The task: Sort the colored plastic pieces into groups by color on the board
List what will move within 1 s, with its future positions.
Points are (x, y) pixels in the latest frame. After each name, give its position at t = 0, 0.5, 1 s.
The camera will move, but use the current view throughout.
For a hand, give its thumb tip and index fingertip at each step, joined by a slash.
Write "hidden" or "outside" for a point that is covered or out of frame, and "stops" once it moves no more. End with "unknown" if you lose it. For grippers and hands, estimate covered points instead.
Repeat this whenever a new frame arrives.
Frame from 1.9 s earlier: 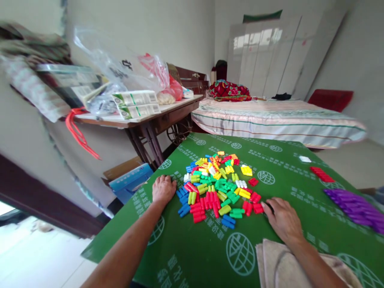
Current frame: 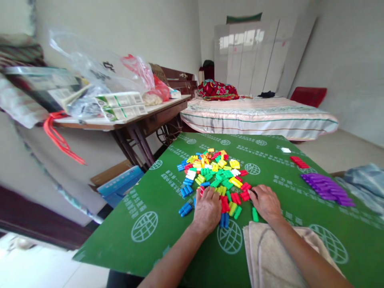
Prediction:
left hand: (219, 199)/(221, 198) (215, 212)/(216, 206) (214, 224)/(218, 217)

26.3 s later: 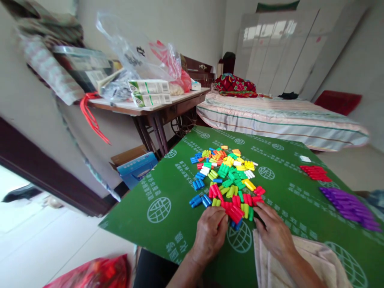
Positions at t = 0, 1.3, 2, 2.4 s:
left hand: (225, 217)/(230, 216) (208, 224)/(211, 218) (233, 216)/(240, 208) (235, 211)/(237, 203)

